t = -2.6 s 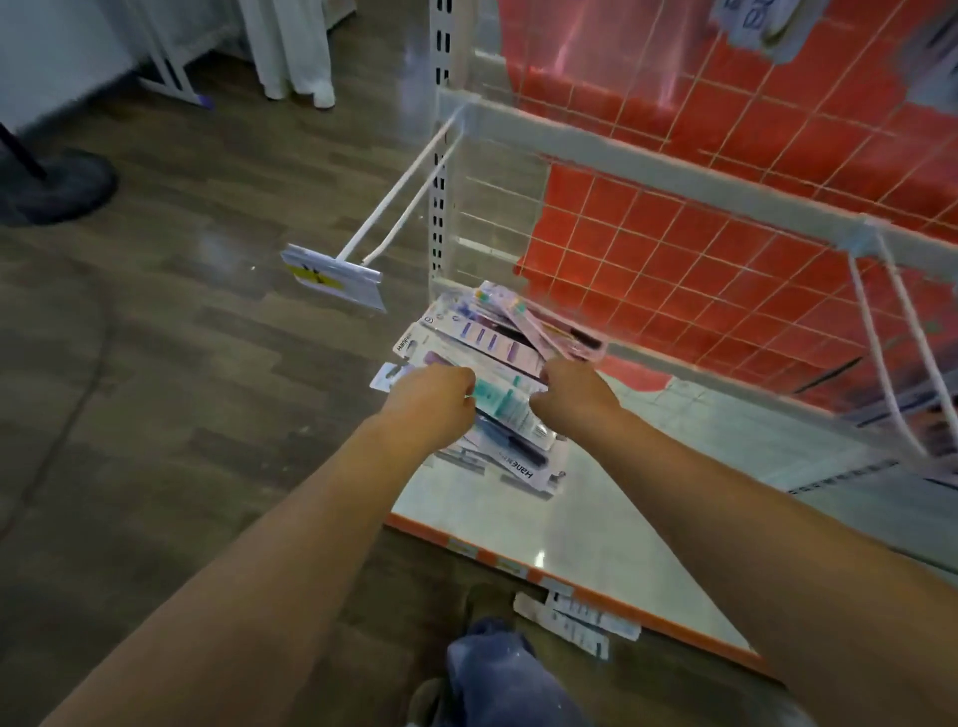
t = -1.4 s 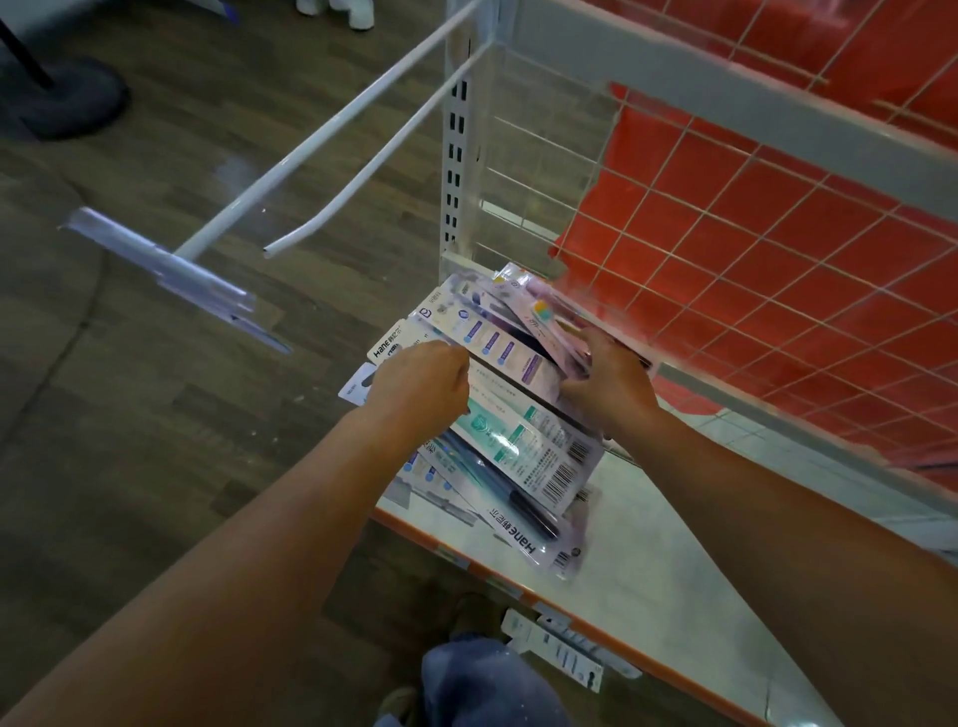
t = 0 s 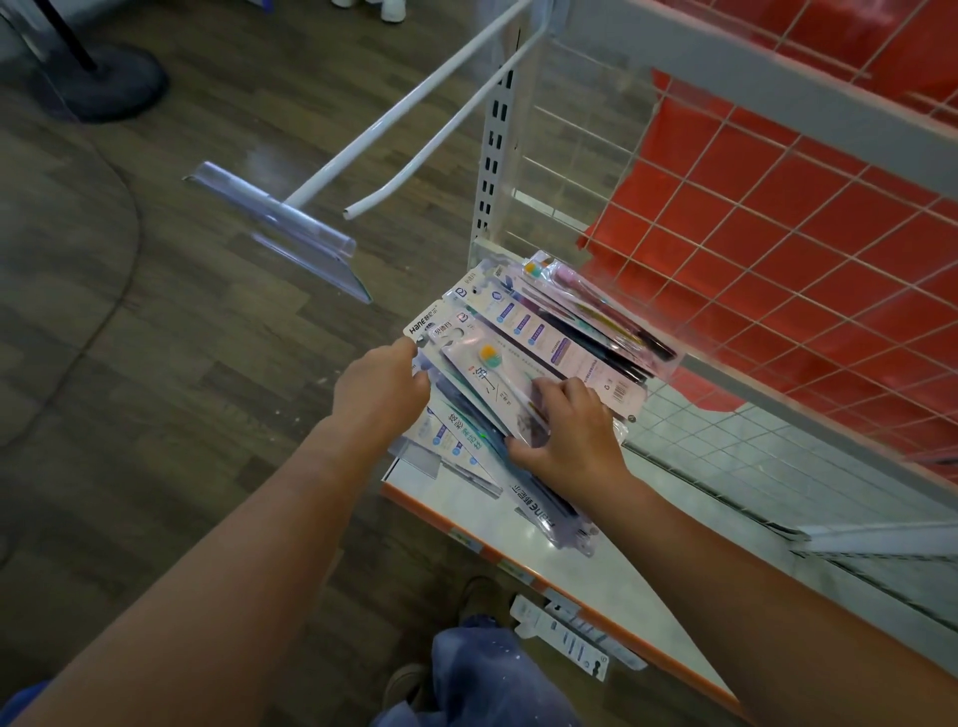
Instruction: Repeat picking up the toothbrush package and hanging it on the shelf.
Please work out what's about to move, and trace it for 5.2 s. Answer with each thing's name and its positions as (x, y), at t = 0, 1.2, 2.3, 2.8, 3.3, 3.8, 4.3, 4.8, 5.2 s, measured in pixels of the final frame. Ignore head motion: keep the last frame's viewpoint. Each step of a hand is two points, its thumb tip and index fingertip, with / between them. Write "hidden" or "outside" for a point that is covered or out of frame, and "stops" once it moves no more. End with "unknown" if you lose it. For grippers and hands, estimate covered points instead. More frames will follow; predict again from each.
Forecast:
BOM toothbrush package, yellow bristles: (506, 388) (704, 391) hidden hidden hidden hidden hidden hidden hidden
pink toothbrush package: (467, 391) (628, 359) hidden hidden hidden hidden hidden hidden hidden
left hand: (421, 361)/(415, 347) (544, 442)/(548, 391) unknown
right hand: (503, 431)/(529, 379) (691, 547)/(801, 410) unknown

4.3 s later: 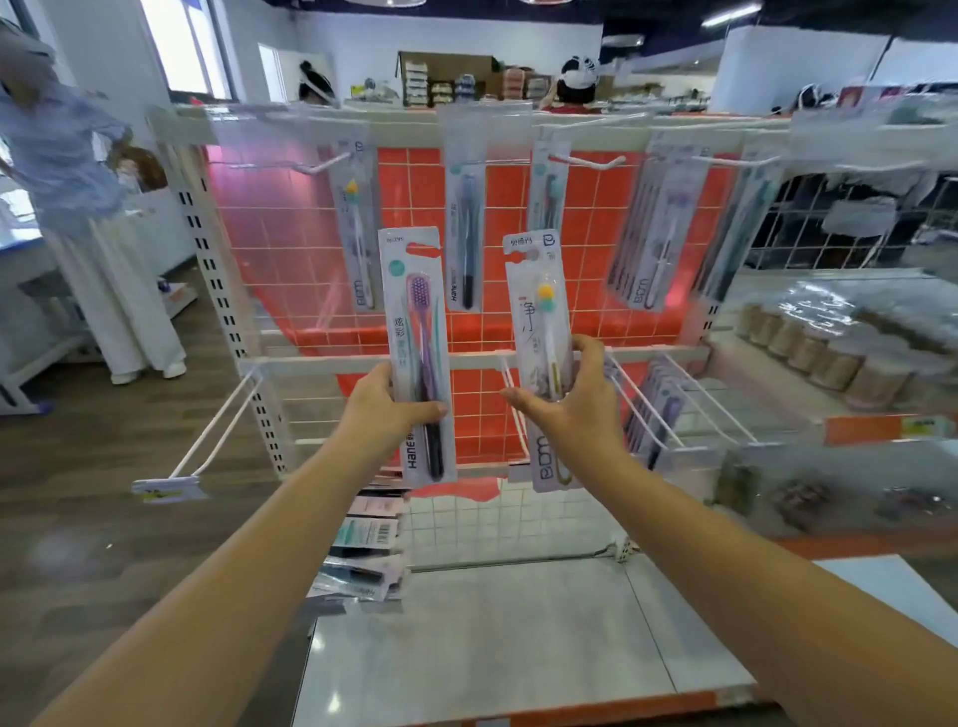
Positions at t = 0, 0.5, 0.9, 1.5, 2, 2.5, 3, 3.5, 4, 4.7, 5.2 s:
BOM toothbrush package, yellow bristles: (545, 360) (668, 367) (754, 389) (775, 439) (796, 483) (773, 504) (681, 467) (522, 397) (393, 266) (381, 248) (382, 235)
pink toothbrush package: (419, 355) (528, 362) (601, 385) (635, 471) (638, 522) (612, 544) (525, 514) (392, 429) (310, 388) (314, 372) (306, 370)
left hand: (450, 408)/(428, 375) (567, 416)/(534, 381) (637, 439)/(603, 404) (678, 525)/(635, 481) (679, 573)/(640, 532) (653, 594)/(614, 555) (589, 561)/(527, 524) (428, 473)/(403, 442) (340, 427)/(322, 401) (338, 410)/(328, 386) (334, 404)/(324, 382)
right hand: (500, 386)/(557, 337) (660, 395)/(707, 341) (769, 425)/(808, 365) (813, 486)/(842, 424) (825, 524)/(854, 472) (797, 538)/(824, 486) (697, 501)/(717, 445) (502, 422)/(533, 375) (357, 301)/(399, 254) (333, 266)/(379, 224) (335, 256)/(392, 201)

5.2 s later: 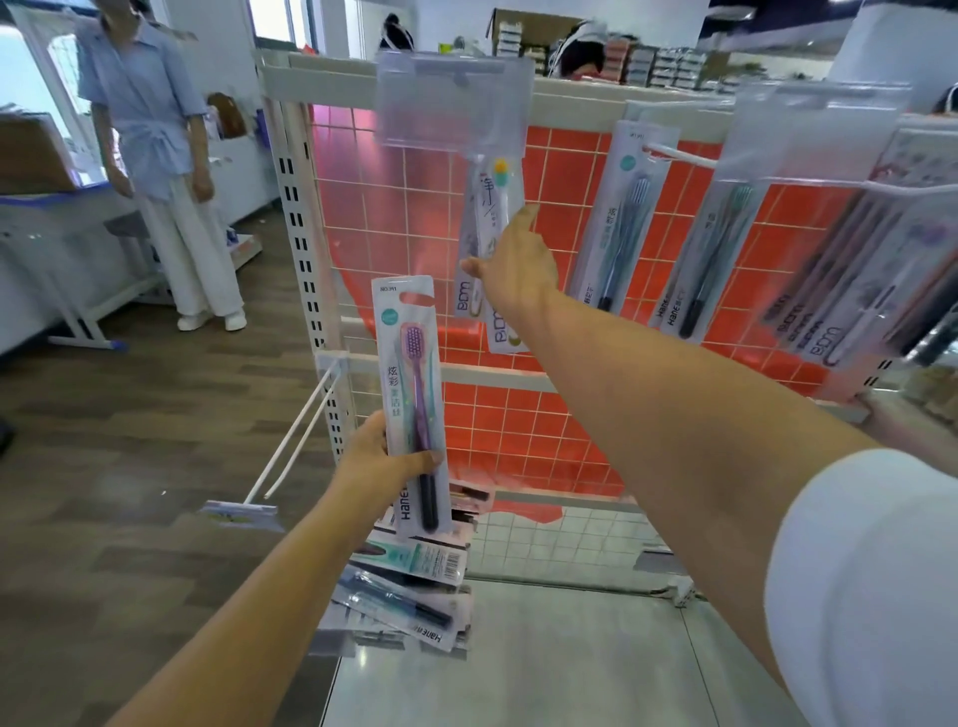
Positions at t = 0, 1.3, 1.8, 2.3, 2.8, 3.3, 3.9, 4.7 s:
BOM toothbrush package, yellow bristles: (501, 232) (475, 251) stops
pink toothbrush package: (413, 405) (481, 457) (665, 572) outside outside outside (818, 622) (824, 532)
left hand: (444, 454)/(431, 421) (511, 519)/(487, 471) (687, 631)/(648, 570) outside outside outside (831, 662)/(809, 615) (832, 567)/(811, 537)
right hand: (458, 261)/(535, 197) (567, 420)/(570, 364) (743, 561)/(729, 488) outside/(927, 688) outside (887, 726)/(852, 680) (818, 639)/(804, 610) (828, 621)/(812, 586)

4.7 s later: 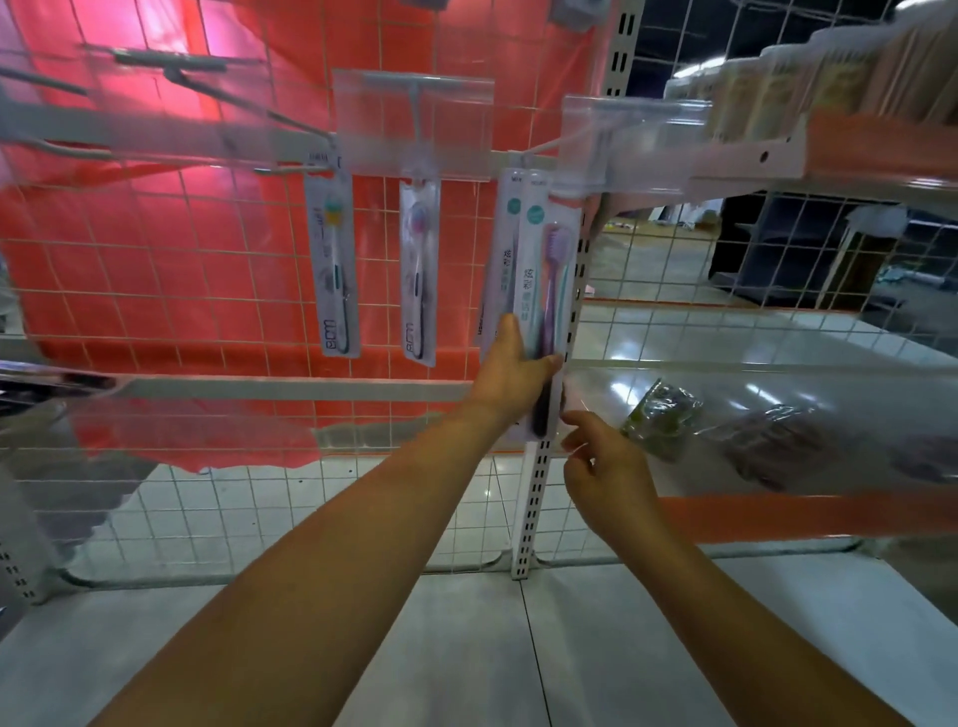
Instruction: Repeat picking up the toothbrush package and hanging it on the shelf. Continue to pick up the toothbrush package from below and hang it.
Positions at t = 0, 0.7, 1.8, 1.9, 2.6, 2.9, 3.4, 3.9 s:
pink toothbrush package: (545, 307) (524, 282) (520, 262) stops
left hand: (560, 355)/(537, 326) (528, 378)/(488, 331) (279, 413)/(297, 370) (126, 361)/(183, 320) outside outside outside outside
right hand: (575, 455)/(554, 410) (548, 391)/(536, 359) (328, 377)/(352, 354) (222, 296)/(272, 295) unknown

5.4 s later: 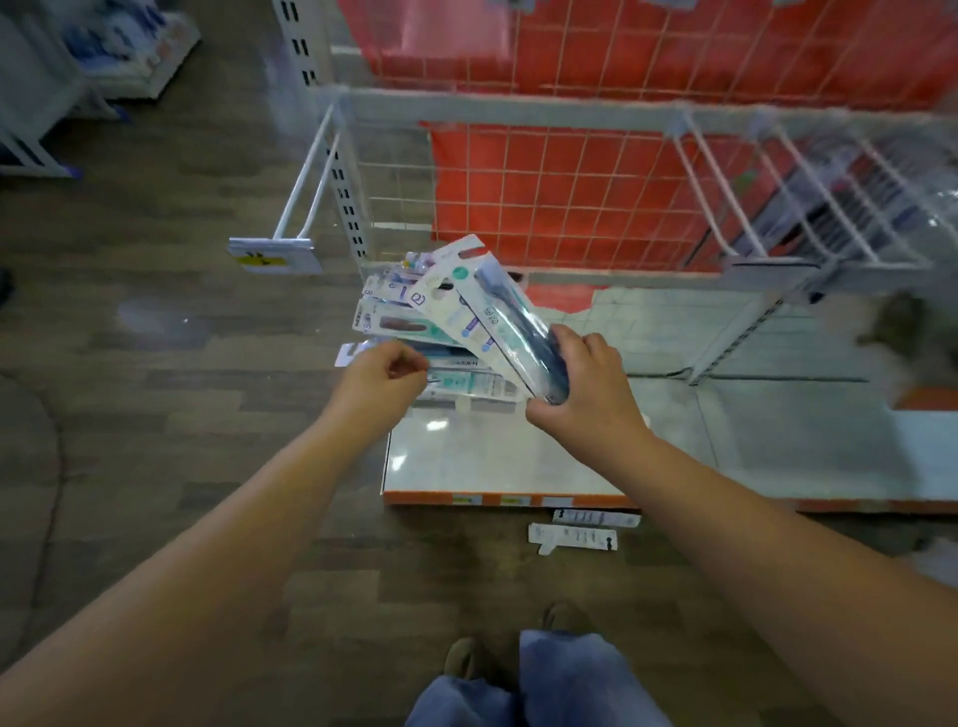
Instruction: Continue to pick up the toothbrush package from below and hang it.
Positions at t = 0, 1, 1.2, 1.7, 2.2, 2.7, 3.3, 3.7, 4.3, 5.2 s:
blue toothbrush package: (510, 325) (689, 138) (732, 121) (837, 58) (896, 87) outside outside outside (878, 338) (821, 330)
BOM toothbrush package, green-yellow bristles: (465, 322) (623, 102) (673, 119) (645, 148) (694, 135) (841, 172) (928, 265) (847, 330) (759, 351) (681, 343)
left hand: (423, 375)/(432, 366) (646, 256)/(686, 188) (676, 235)/(633, 185) (675, 218)/(672, 171) (705, 202)/(679, 149) (837, 230)/(798, 172) (895, 274)/(881, 241) (825, 340)/(820, 315) (730, 336)/(750, 328) (659, 333)/(676, 325)
right hand: (520, 395)/(541, 323) (653, 240)/(707, 97) (666, 217)/(757, 69) (731, 195)/(904, 9) (793, 210)/(951, 41) (918, 232)/outside outside (946, 428)/outside (840, 435)/(939, 313) (763, 425)/(881, 308)

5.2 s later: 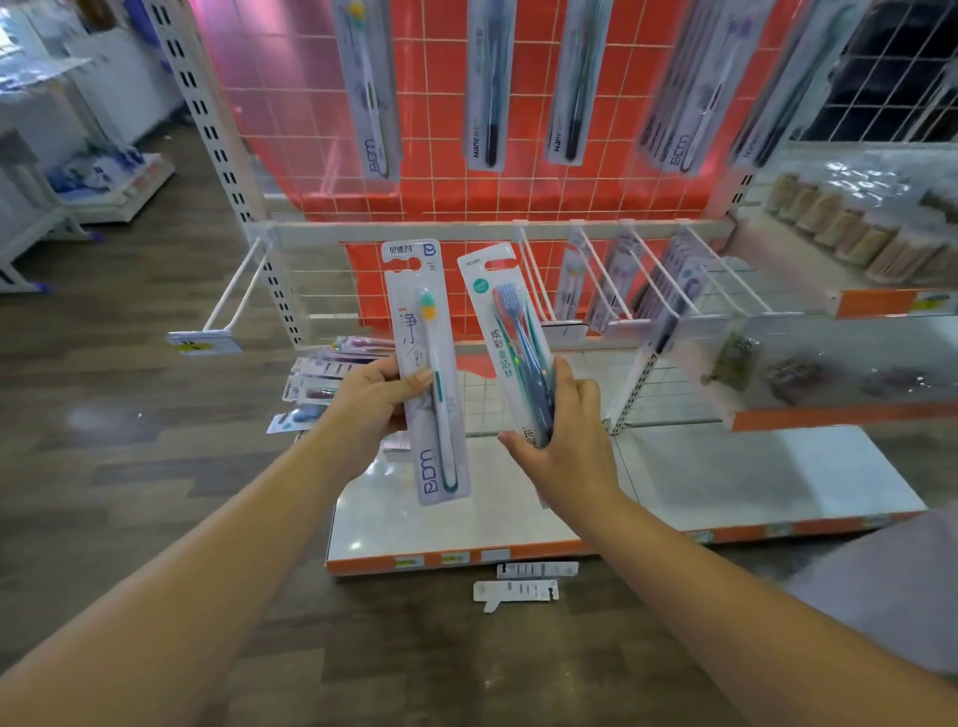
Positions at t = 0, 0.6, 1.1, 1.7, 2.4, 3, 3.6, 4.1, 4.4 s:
blue toothbrush package: (518, 360) (638, 357) (718, 347) (842, 360) (750, 351) (571, 229) (495, 75) (517, 77) (503, 62)
BOM toothbrush package, green-yellow bristles: (427, 372) (537, 374) (589, 364) (706, 367) (620, 369) (473, 283) (404, 255) (390, 249) (388, 241)
left hand: (431, 370)/(440, 364) (541, 373)/(546, 363) (594, 360)/(594, 349) (711, 364)/(712, 354) (625, 364)/(626, 352) (476, 281)/(479, 276) (409, 256)/(415, 253) (392, 249)/(397, 242) (392, 240)/(399, 238)
right hand: (500, 421)/(555, 345) (612, 423)/(658, 350) (679, 412)/(743, 326) (806, 425)/(875, 341) (730, 418)/(777, 329) (551, 294)/(593, 218) (474, 148)/(525, 79) (486, 149)/(547, 93) (474, 113)/(534, 62)

